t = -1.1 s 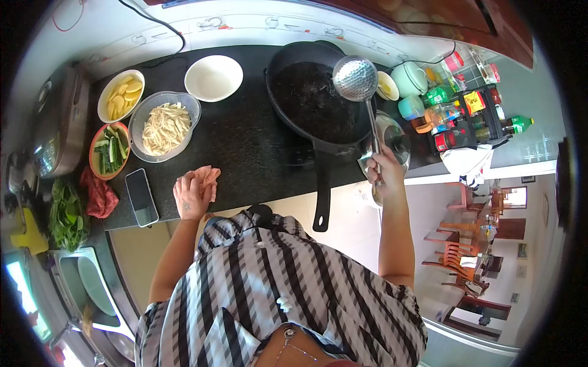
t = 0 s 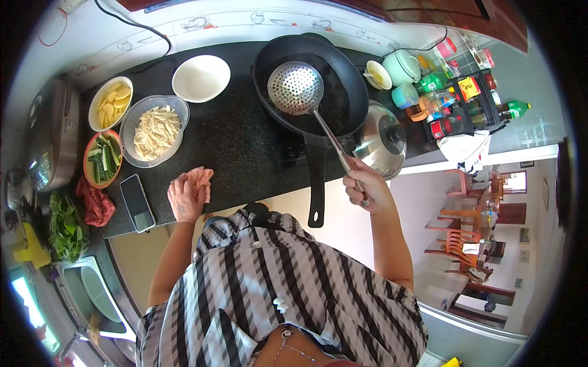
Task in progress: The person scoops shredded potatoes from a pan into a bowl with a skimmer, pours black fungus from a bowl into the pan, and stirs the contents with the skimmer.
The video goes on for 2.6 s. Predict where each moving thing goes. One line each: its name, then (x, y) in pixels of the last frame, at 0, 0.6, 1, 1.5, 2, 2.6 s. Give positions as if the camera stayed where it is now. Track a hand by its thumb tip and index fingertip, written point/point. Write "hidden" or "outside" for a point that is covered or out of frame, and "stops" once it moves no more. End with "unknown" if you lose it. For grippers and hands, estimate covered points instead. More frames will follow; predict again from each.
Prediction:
metal skimmer: (311, 107) (363, 82) (338, 92) (323, 81) (337, 92) (351, 103)
right hand: (352, 171)/(345, 158) (371, 143)/(371, 130) (356, 146)/(356, 139) (346, 157)/(342, 142) (358, 153)/(355, 142) (371, 155)/(370, 148)

